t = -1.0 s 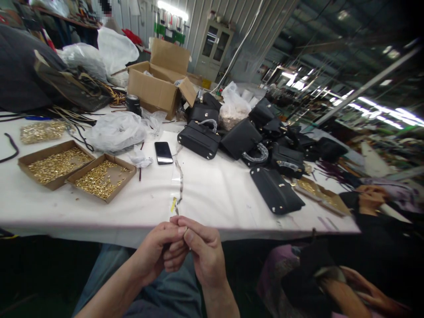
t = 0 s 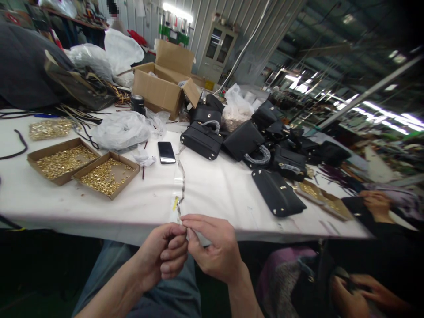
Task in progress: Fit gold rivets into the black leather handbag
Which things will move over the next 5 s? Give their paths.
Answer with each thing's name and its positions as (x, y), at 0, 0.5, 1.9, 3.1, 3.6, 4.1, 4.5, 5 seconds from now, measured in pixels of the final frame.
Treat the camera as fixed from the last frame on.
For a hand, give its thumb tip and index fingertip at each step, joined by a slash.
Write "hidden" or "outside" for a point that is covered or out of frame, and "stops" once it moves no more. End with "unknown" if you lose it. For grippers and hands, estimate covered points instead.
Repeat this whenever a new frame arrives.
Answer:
small thin metal piece: (185, 229) (187, 232) (194, 238) hidden hidden hidden hidden hidden
left hand: (182, 229)/(170, 245) (184, 235)/(170, 249) (192, 242)/(174, 266) (196, 253)/(182, 283) (199, 251)/(189, 279) (191, 255)/(168, 290) (182, 256)/(159, 290) (179, 254)/(158, 292)
right hand: (192, 234)/(181, 227) (195, 236)/(180, 230) (202, 238)/(196, 238) (206, 262)/(196, 255) (212, 252)/(204, 251) (203, 243)/(200, 250) (189, 259)/(182, 259) (182, 257)/(179, 257)

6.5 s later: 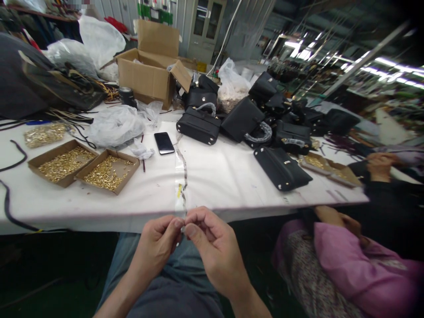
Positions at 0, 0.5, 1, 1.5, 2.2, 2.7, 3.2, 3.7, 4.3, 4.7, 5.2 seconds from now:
small thin metal piece: (181, 233) (178, 238) (174, 249) (171, 259) hidden hidden hidden hidden hidden hidden hidden
left hand: (182, 218)/(175, 245) (182, 222)/(179, 254) (184, 225)/(176, 261) (182, 223)/(181, 258) (184, 222)/(180, 252) (184, 222)/(178, 259) (185, 222)/(179, 260) (183, 223)/(179, 251) (186, 223)/(182, 260) (186, 224)/(181, 260) (186, 223)/(182, 254)
right hand: (188, 225)/(187, 229) (181, 229)/(187, 236) (180, 229)/(188, 236) (187, 227)/(186, 234) (184, 230)/(187, 233) (185, 228)/(189, 233) (185, 230)/(188, 233) stops

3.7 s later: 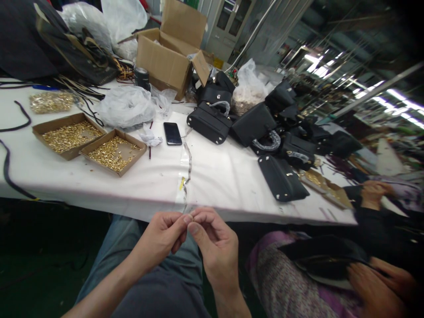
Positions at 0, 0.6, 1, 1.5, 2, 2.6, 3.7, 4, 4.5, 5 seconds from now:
left hand: (191, 214)/(182, 240) (194, 215)/(185, 250) (194, 216)/(184, 249) (194, 215)/(185, 244) (194, 216)/(184, 247) (189, 216)/(176, 246) (186, 228)/(164, 249) (186, 226)/(169, 246) (189, 224)/(174, 253) (194, 227)/(178, 260)
right hand: (192, 224)/(194, 225) (195, 224)/(197, 228) (194, 225)/(197, 228) (194, 225)/(197, 228) (195, 223)/(197, 228) (193, 223)/(195, 225) (197, 228)/(191, 227) (196, 230)/(189, 226) (196, 230)/(191, 222) (210, 216)/(205, 213)

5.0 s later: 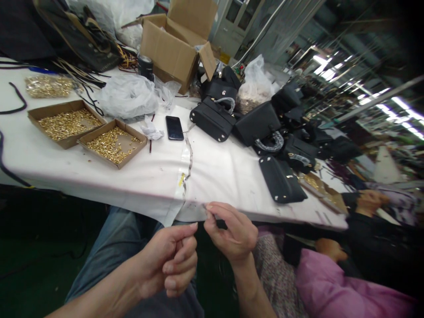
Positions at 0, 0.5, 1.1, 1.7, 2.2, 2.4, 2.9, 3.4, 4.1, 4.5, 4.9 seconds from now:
left hand: (193, 224)/(176, 257) (190, 225)/(173, 260) (190, 226)/(171, 259) (193, 227)/(170, 265) (184, 234)/(158, 266) (180, 236)/(152, 268) (165, 232)/(140, 268) (161, 228)/(138, 262) (156, 225)/(133, 266) (160, 228)/(129, 278) (166, 234)/(131, 281)
right hand: (211, 213)/(207, 211) (206, 225)/(203, 224) (200, 236)/(192, 227) (216, 216)/(220, 216) (189, 232)/(177, 230) (184, 234)/(171, 230) (168, 232)/(152, 232) (163, 228)/(147, 227) (155, 230)/(141, 228) (173, 228)/(157, 223) (174, 236)/(158, 235)

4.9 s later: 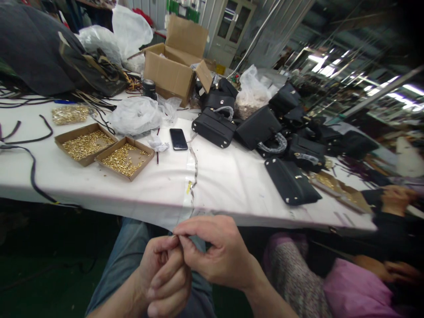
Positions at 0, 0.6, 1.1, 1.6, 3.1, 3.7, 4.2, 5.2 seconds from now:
left hand: (177, 240)/(149, 284) (184, 231)/(161, 278) (184, 233)/(160, 277) (183, 237)/(155, 278) (167, 246)/(145, 279) (178, 242)/(148, 278) (180, 242)/(155, 277) (189, 234)/(167, 276)
right hand: (185, 239)/(171, 238) (192, 232)/(184, 234) (205, 216)/(200, 214) (186, 224)/(181, 229) (168, 244)/(161, 243) (187, 245)/(172, 246) (189, 244)/(177, 250) (198, 236)/(192, 239)

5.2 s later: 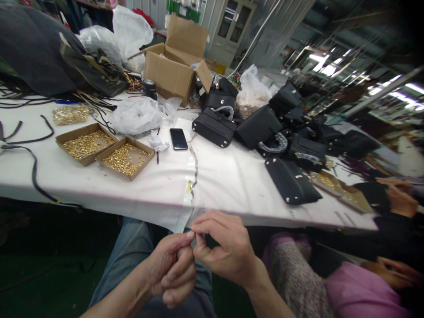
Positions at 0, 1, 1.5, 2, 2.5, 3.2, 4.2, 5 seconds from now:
left hand: (190, 233)/(167, 274) (184, 238)/(156, 280) (175, 236)/(150, 279) (155, 251)/(141, 275) (153, 248)/(140, 273) (161, 236)/(148, 269) (184, 237)/(166, 267) (192, 233)/(178, 278)
right hand: (198, 235)/(192, 238) (194, 224)/(185, 228) (182, 231)/(178, 227) (159, 248)/(148, 256) (161, 245)/(149, 256) (167, 235)/(155, 245) (193, 245)/(184, 243) (216, 225)/(210, 221)

